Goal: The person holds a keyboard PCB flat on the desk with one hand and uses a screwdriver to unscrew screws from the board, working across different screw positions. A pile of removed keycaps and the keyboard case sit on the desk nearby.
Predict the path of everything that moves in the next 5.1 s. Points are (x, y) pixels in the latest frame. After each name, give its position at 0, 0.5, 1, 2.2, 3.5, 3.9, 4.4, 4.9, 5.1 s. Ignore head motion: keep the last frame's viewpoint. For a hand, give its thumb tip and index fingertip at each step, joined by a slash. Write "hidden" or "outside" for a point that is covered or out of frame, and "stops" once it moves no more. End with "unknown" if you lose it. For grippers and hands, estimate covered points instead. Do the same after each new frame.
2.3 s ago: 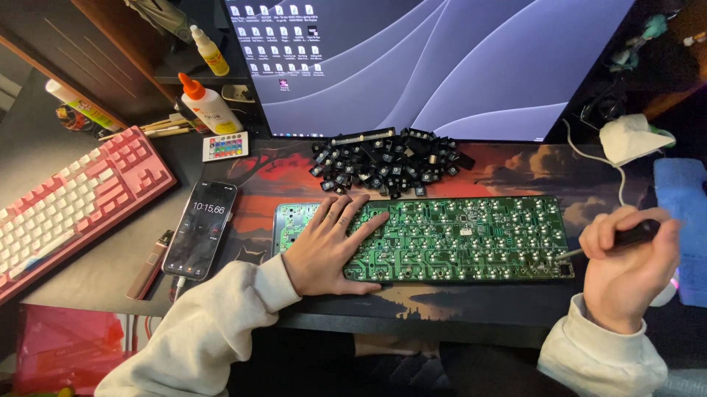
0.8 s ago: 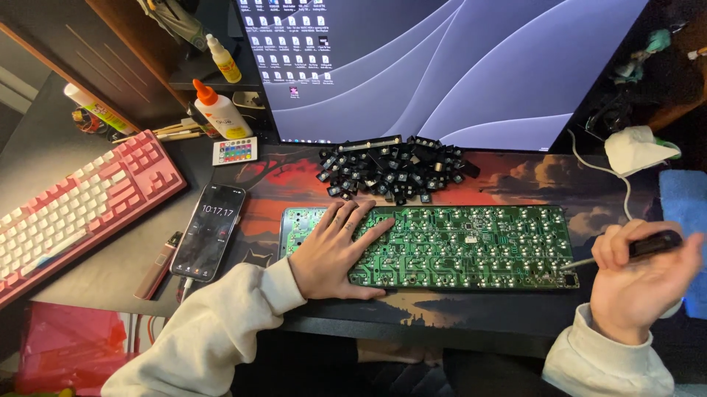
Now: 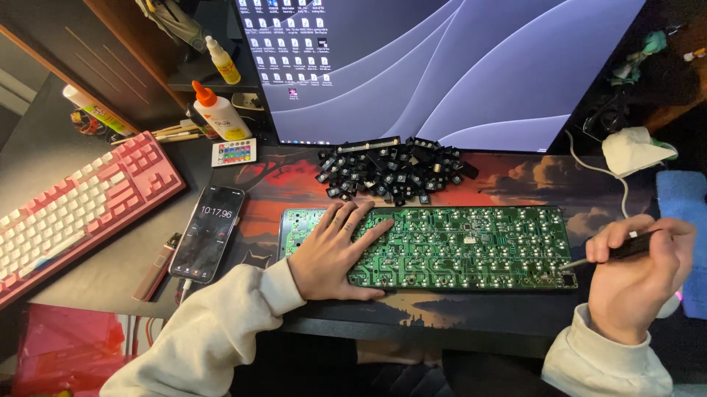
right hand: (661, 234)/(661, 225) (673, 235)/(654, 225) (665, 230)/(661, 223) (689, 239)/(636, 228) (695, 238)/(624, 231) (687, 237)/(635, 223) (690, 241)/(634, 228) (692, 242)/(639, 223) (668, 230)/(631, 233)

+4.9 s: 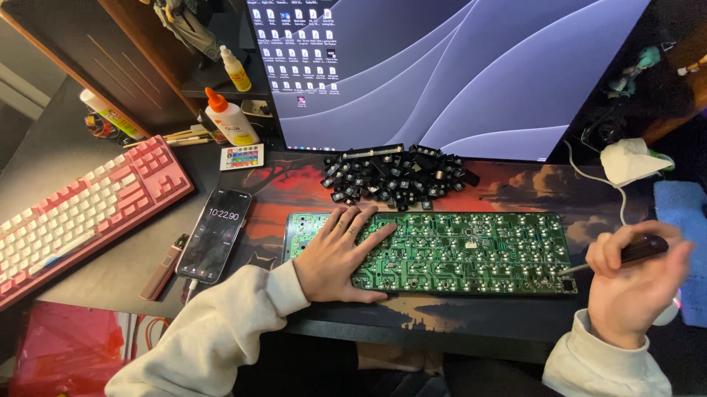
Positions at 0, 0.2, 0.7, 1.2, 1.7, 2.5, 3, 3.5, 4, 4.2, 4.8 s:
black-handled screwdriver: (625, 254) (622, 252) (622, 250) (620, 252) (612, 256) (645, 243) (648, 253) (611, 254) (579, 270) (577, 266) (571, 265)
left hand: (386, 295)/(393, 221) (386, 295)/(393, 222) (386, 295)/(394, 222) (386, 294)/(393, 221) (387, 295)/(393, 222) (393, 288)/(403, 216) (398, 284)/(409, 213) (396, 287)/(406, 213) (390, 293)/(399, 220) stops
right hand: (691, 249)/(640, 230) (668, 237)/(632, 240) (667, 235)/(632, 237) (663, 236)/(637, 237) (650, 238)/(647, 236) (695, 235)/(646, 233) (686, 254)/(628, 257) (633, 258)/(595, 267) (605, 276)/(588, 262) (642, 264)/(569, 247) (633, 256)/(560, 260)

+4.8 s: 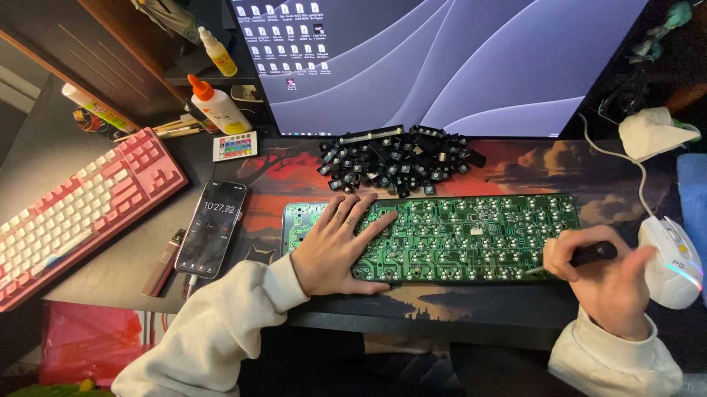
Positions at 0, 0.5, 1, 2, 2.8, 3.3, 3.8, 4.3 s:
right hand: (648, 247)/(567, 251) (657, 256)/(591, 233) (656, 252)/(589, 231) (626, 256)/(568, 267) (622, 259)/(577, 267) (649, 233)/(568, 260) (620, 256)/(575, 237) (601, 267)/(580, 248)

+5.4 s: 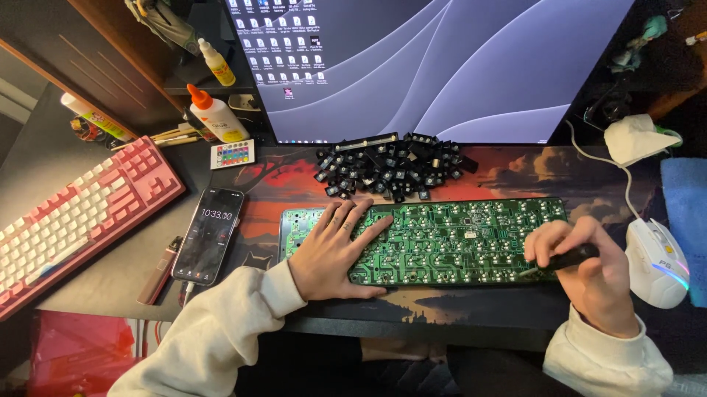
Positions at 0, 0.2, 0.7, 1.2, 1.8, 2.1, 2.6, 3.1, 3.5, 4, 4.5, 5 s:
right hand: (594, 266)/(564, 254) (610, 260)/(569, 241) (588, 267)/(571, 251) (607, 253)/(554, 266) (593, 263)/(558, 258) (638, 249)/(551, 248) (623, 252)/(563, 241) (609, 262)/(573, 247) (595, 267)/(572, 253) (594, 270)/(566, 255) (596, 272)/(559, 267) (597, 267)/(563, 260)

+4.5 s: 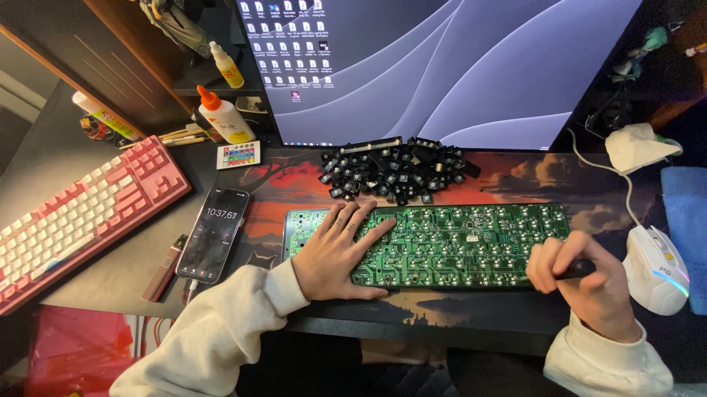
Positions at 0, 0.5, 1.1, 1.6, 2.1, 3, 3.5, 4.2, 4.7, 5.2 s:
black-handled screwdriver: (564, 271) (562, 268) (569, 265) (568, 265) (569, 263) (559, 254) (612, 248) (562, 250) (529, 259) (537, 261)
left hand: (387, 291)/(393, 217) (386, 290)/(392, 217) (387, 291)/(391, 217) (387, 292)/(392, 217) (388, 292)/(392, 217) (385, 292)/(390, 218) (393, 283)/(399, 212) (399, 282)/(406, 209) (395, 286)/(397, 214) (392, 289)/(398, 216)
right hand: (598, 277)/(561, 271) (599, 272)/(565, 265) (600, 273)/(576, 256) (605, 270)/(575, 253) (603, 266)/(576, 253) (607, 230)/(549, 258) (656, 241)/(597, 259) (595, 242)/(549, 262) (570, 261)/(537, 254) (575, 255)/(530, 269)

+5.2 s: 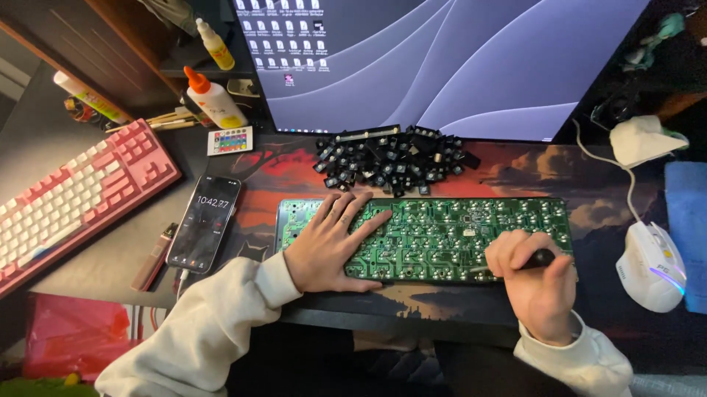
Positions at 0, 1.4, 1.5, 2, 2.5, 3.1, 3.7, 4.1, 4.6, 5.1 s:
black-handled screwdriver: (526, 261) (520, 264) (515, 267) (509, 266) (509, 263) (517, 263) (520, 267) (521, 264) stops
right hand: (564, 258)/(518, 268) (576, 266)/(520, 258) (564, 255)/(508, 268) (542, 278)/(538, 256) (541, 273)/(527, 251) (546, 270)/(523, 255) (547, 282)/(533, 258) (565, 260)/(519, 262) (572, 257)/(519, 262) (580, 262)/(517, 260)

